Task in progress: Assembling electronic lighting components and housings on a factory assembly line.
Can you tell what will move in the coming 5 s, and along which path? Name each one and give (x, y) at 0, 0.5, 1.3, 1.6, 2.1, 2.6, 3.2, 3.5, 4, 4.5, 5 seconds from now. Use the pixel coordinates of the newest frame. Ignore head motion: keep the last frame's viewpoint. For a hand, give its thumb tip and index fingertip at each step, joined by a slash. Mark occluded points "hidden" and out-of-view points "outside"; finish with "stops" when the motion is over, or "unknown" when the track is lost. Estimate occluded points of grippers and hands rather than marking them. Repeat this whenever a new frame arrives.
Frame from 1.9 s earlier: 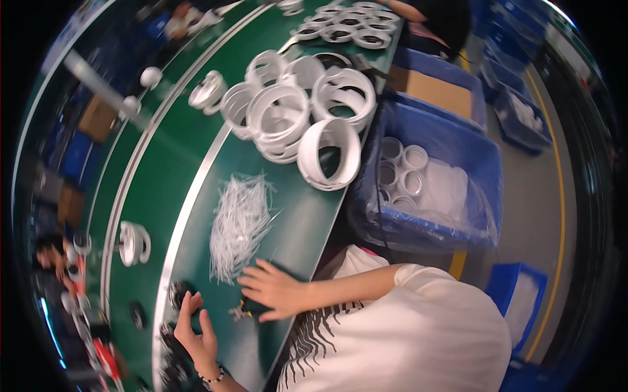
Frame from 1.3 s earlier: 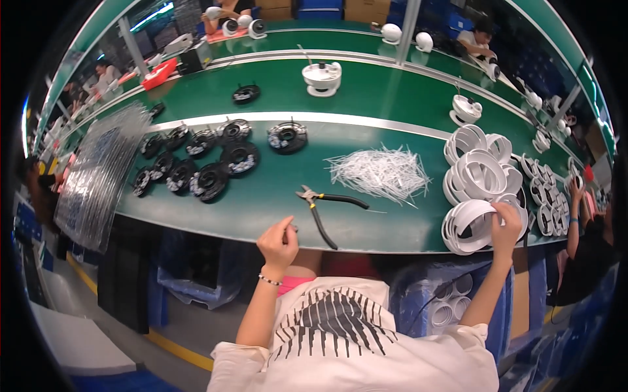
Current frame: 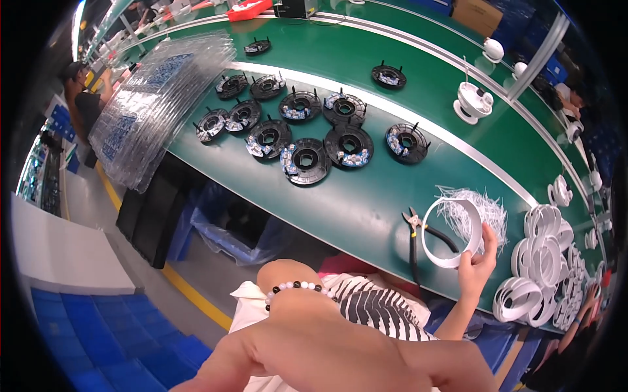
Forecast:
white plastic housing ring: (451, 232) (476, 196) (490, 187) (490, 191) (468, 185) (453, 192) (451, 191) (460, 195) (481, 198) (496, 205) (493, 199)
black disc with circuit board: (389, 75) (389, 75) (414, 84) (430, 98) (449, 185) (453, 190) (454, 189) (466, 193) (488, 197) (503, 203) (503, 197)
left hand: (180, 267)/(290, 286) (482, 196)/(475, 150) (429, 80)/(418, 69) (422, 90)/(418, 80) (444, 206)/(434, 177) (415, 167)/(443, 175) (405, 165)/(442, 178) (431, 185)/(448, 183) (443, 167)/(465, 192) (450, 155)/(475, 175) (463, 149)/(485, 164)
right hand: (471, 255)/(486, 224) (483, 221)/(506, 199) (472, 206)/(520, 187) (472, 206)/(514, 188) (447, 211)/(487, 176) (432, 224)/(471, 172) (426, 227)/(465, 174) (431, 227)/(477, 180) (466, 221)/(476, 206) (478, 241)/(484, 240) (491, 234)/(505, 232)

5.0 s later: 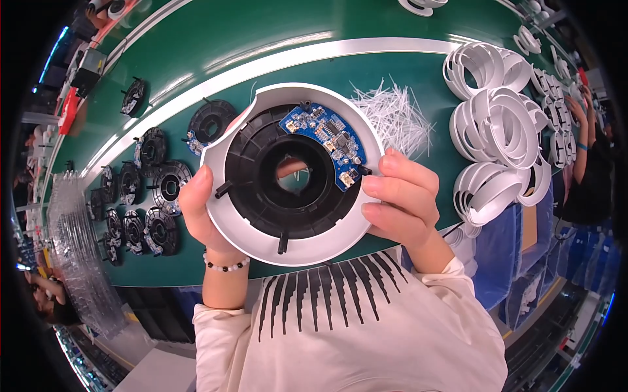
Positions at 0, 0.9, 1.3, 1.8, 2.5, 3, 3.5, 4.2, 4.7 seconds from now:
white plastic housing ring: (292, 174) (279, 30) (427, 11) stops
black disc with circuit board: (292, 173) (277, 30) (427, 11) stops
white plastic housing ring: (487, 193) (487, 193) (483, 192) (446, 225) (330, 188) (334, 191) (321, 164) (265, 160) (256, 171)
black disc with circuit board: (211, 125) (211, 125) (211, 125) (211, 125) (211, 125) (211, 125) (237, 173) (266, 166) (259, 171)
left hand: (179, 167)/(259, 109) (252, 15)/(263, 19) (226, 29)/(231, 30) (323, 254)/(316, 198) (332, 224)/(330, 203) (214, 120)/(218, 94) (232, 163)/(239, 135) (236, 148)/(284, 128) (234, 145)/(286, 133)
right hand: (350, 201)/(364, 200) (476, 221)/(502, 210) (460, 211)/(469, 205) (379, 269)/(401, 254) (328, 235)/(382, 147) (337, 256)/(378, 131) (345, 203)/(342, 128) (277, 214)/(315, 111) (281, 224)/(290, 127)

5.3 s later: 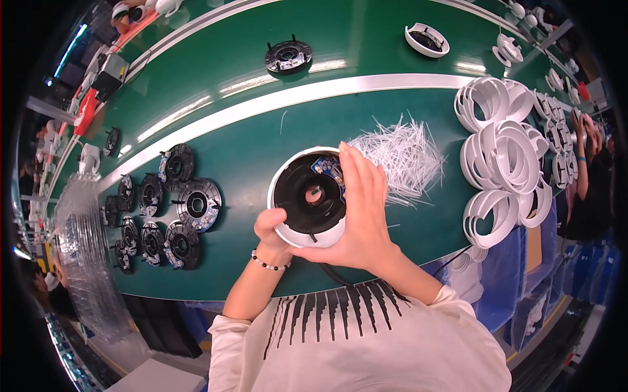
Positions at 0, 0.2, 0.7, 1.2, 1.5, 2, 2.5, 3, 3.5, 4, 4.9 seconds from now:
white plastic housing ring: (310, 198) (337, 185) (313, 56) (305, 29) stops
black disc with circuit board: (312, 196) (338, 186) (304, 60) (305, 30) stops
white plastic housing ring: (490, 218) (490, 218) (490, 218) (488, 214) (490, 217) (520, 269) (437, 273) (321, 231) (308, 218) (309, 170) (266, 203)
black disc with circuit board: (287, 57) (287, 57) (287, 57) (287, 57) (328, 54) (348, 58) (334, 55) (268, 147) (264, 153) (280, 163) (272, 199)
left hand: (268, 204)/(312, 162) (284, 184)/(315, 155) (260, 66)/(271, 65) (234, 47)/(223, 43) (335, 47)/(335, 25) (359, 65)/(345, 34) (337, 43)/(323, 39) (242, 154)/(239, 153) (255, 172)/(241, 153) (288, 188)/(267, 156) (233, 181)/(285, 154)
right hand: (304, 243)/(347, 151) (311, 230)/(362, 141) (500, 233)/(524, 223) (466, 225)/(474, 219) (474, 227)/(479, 227) (493, 257)/(492, 251) (398, 252)/(379, 242) (312, 202)/(304, 185) (314, 250)/(324, 180) (309, 217)/(353, 130) (282, 242)/(299, 153)

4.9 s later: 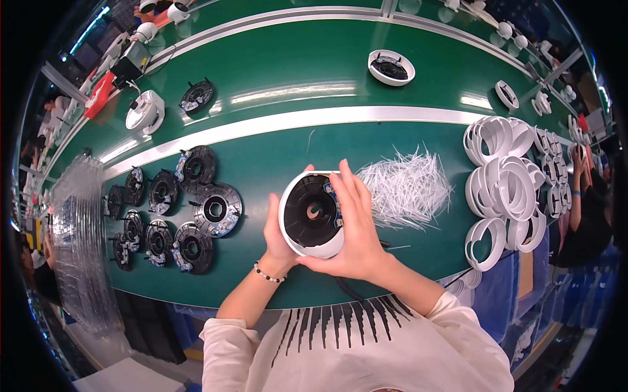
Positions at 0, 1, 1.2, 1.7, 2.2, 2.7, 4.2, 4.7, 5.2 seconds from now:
white plastic housing ring: (315, 214) (381, 76) (346, 60) (413, 66) stops
black disc with circuit board: (314, 212) (357, 82) (339, 63) (413, 67) stops
white plastic housing ring: (486, 243) (486, 243) (486, 243) (486, 241) (389, 253) (352, 248) (326, 212) (336, 197) (354, 175)
black disc with circuit board: (197, 96) (197, 96) (197, 96) (197, 96) (291, 65) (314, 159) (331, 212) (353, 205) (386, 180)
left hand: (264, 191)/(315, 172) (292, 79)/(304, 78) (297, 63)/(302, 66) (226, 60)/(213, 57) (248, 70)/(243, 60) (270, 170)/(263, 155) (272, 193)/(327, 180) (314, 226)/(314, 164) (320, 178)/(326, 135)
right hand: (306, 254)/(338, 172) (432, 253)/(465, 227) (473, 276)/(488, 265) (465, 260)/(468, 260) (352, 278)/(367, 282) (336, 288)/(342, 218) (314, 255)/(349, 177) (313, 240)/(382, 166) (369, 230)/(377, 220)

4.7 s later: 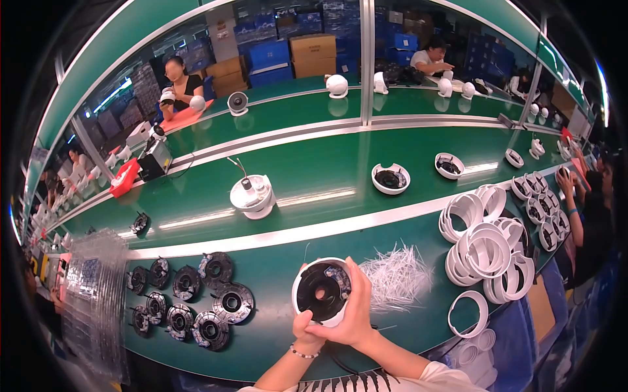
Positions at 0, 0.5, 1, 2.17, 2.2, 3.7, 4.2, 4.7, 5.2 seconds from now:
black and yellow cutting pliers: (339, 361) (339, 361) (339, 361) (339, 361) (339, 361) (339, 361) (370, 321) (464, 284) (430, 244)
white plastic housing ring: (324, 292) (345, 276) (369, 279) (381, 293) (381, 294) (297, 200) (369, 196) stops
black disc with circuit board: (323, 292) (342, 275) (363, 278) (377, 292) (376, 293) (297, 200) (369, 197) stops
white housing assembly with wires: (253, 196) (253, 196) (253, 196) (253, 196) (253, 196) (253, 196) (253, 196) (394, 193) (414, 238)
left hand: (306, 311)/(307, 269) (307, 279)/(313, 248) (323, 267)/(329, 245) (338, 270)/(346, 263) (338, 270)/(347, 262) (271, 193)/(277, 198) (363, 190)/(361, 195) (371, 208)/(373, 194) (368, 252)/(369, 225)
right hand: (307, 323)/(353, 266) (349, 313)/(349, 303) (357, 320)/(372, 302) (378, 278)/(359, 277) (378, 278)/(359, 277) (348, 377)/(346, 332) (377, 344)/(375, 322) (441, 309)/(458, 278) (423, 269)/(441, 240)

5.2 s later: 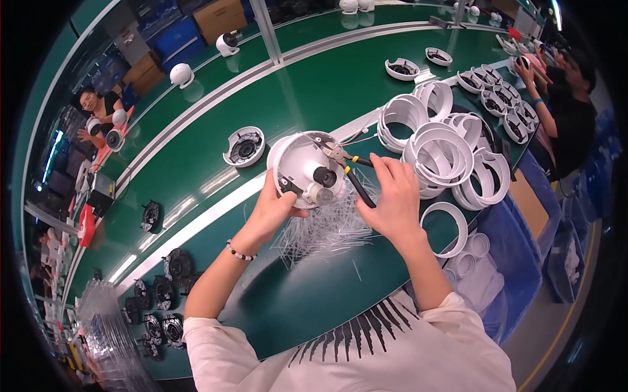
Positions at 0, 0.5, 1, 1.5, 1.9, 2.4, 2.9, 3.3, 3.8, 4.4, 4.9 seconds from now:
black and yellow cutting pliers: (350, 167) (388, 171) (330, 298) (312, 290) stops
white housing assembly with wires: (307, 171) (311, 132) (320, 96) (303, 114) stops
white plastic housing ring: (443, 230) (443, 230) (443, 230) (443, 230) (445, 227) (336, 272) (313, 279) (275, 257) (270, 272) (258, 272) (205, 189)
black disc with circuit board: (201, 292) (201, 292) (201, 292) (201, 292) (201, 292) (216, 269) (246, 260) (267, 260) (267, 273) (255, 271) (204, 190)
left hand: (295, 194)/(290, 164) (301, 159)/(290, 128) (314, 101)/(320, 109) (190, 231)/(193, 227) (190, 296)/(179, 290) (198, 267)/(198, 264) (222, 256)/(228, 251) (280, 277)/(257, 253) (237, 264)/(263, 247) (239, 290)/(242, 243) (184, 189)/(194, 181)
right hand: (367, 194)/(375, 156) (386, 203)/(395, 173) (348, 309)/(336, 287) (440, 251)/(447, 232) (451, 254)/(450, 246) (353, 305)/(350, 299) (333, 304)/(295, 263) (277, 291)/(284, 220) (275, 308)/(265, 242) (257, 311)/(274, 233) (421, 188)/(427, 164)

